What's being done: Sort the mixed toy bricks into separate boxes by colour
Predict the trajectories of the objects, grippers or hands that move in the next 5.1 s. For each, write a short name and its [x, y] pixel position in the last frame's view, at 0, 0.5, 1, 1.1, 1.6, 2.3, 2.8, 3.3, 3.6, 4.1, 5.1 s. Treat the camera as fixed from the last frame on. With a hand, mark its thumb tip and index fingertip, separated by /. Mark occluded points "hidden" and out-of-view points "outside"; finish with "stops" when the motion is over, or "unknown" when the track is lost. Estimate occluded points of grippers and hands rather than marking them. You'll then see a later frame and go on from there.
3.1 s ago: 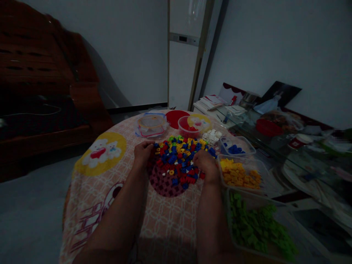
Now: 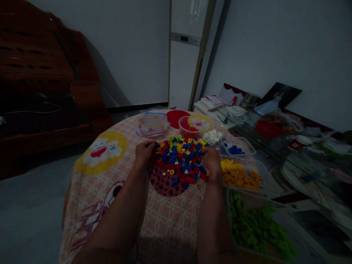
tiny white toy piece: [203, 197] [203, 197] [203, 197] [203, 197] [203, 197] [203, 197] [203, 197] [208, 192] [193, 153] hidden hidden
right hand: [204, 157]/[200, 153] [209, 146]/[207, 141] [213, 144]/[208, 142] [215, 143]/[211, 140] [230, 141]/[227, 136] [228, 141]/[225, 137] [227, 142]/[225, 138] [227, 142]/[224, 139] [210, 148]/[207, 148] [193, 152]/[194, 158] [213, 143]/[215, 138]

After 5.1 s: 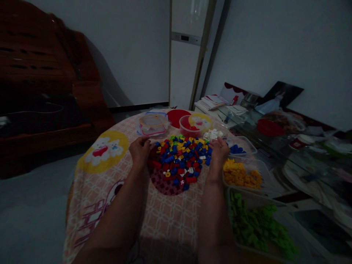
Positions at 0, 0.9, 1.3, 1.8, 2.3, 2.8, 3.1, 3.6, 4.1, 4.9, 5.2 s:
white toy brick: [202, 158] [203, 157] [203, 156] [204, 147] hidden hidden hidden hidden hidden hidden hidden
right hand: [214, 142]/[215, 137] [206, 157]/[203, 158] [205, 159]/[202, 159] [203, 147]/[203, 146] [214, 138]/[220, 134] [190, 159]/[187, 158] [190, 157]/[185, 155] [183, 162]/[177, 160] [180, 162]/[178, 165] [208, 141]/[210, 139] [213, 140]/[215, 136]

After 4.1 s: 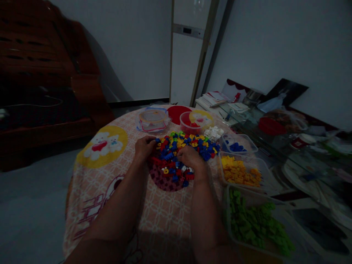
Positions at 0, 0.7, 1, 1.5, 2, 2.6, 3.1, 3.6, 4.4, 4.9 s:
white toy brick: [190, 168] [190, 168] [190, 168] [190, 168] [190, 168] [190, 168] [197, 157] [201, 145] hidden hidden
right hand: [180, 159]/[177, 161] [209, 139]/[210, 136] [213, 137]/[215, 134] [189, 157]/[189, 160] [197, 156]/[195, 157] [186, 167]/[184, 165] [197, 152]/[196, 153] [201, 145]/[200, 144] [188, 169]/[189, 170] [195, 156]/[196, 155]

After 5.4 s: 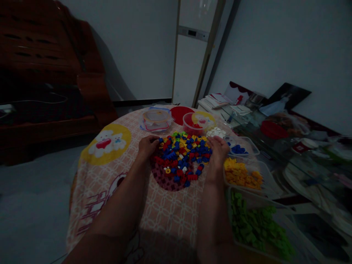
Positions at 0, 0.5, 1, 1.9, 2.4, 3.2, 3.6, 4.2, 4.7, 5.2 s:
white toy brick: [185, 169] [185, 169] [185, 169] [185, 169] [179, 163] hidden hidden hidden hidden hidden
right hand: [210, 141]/[210, 138] [193, 146]/[191, 144] [181, 154]/[178, 157] [184, 164]/[180, 162] [184, 166]/[182, 166] [213, 139]/[217, 136] [199, 148]/[199, 148] [176, 165]/[178, 160] [189, 153]/[189, 152] [214, 139]/[221, 133]

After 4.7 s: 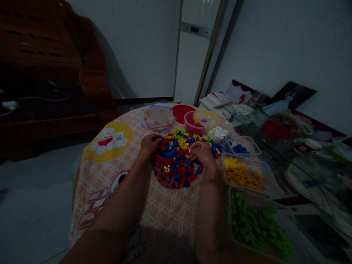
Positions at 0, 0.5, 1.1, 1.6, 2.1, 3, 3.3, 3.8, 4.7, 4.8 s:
right hand: [190, 152]/[190, 150] [215, 138]/[222, 131] [190, 151]/[189, 151] [191, 157]/[189, 157] [192, 153]/[189, 155] [205, 139]/[205, 136] [174, 151]/[169, 151] [187, 148]/[181, 147] [176, 157]/[173, 158] [175, 157]/[173, 159]

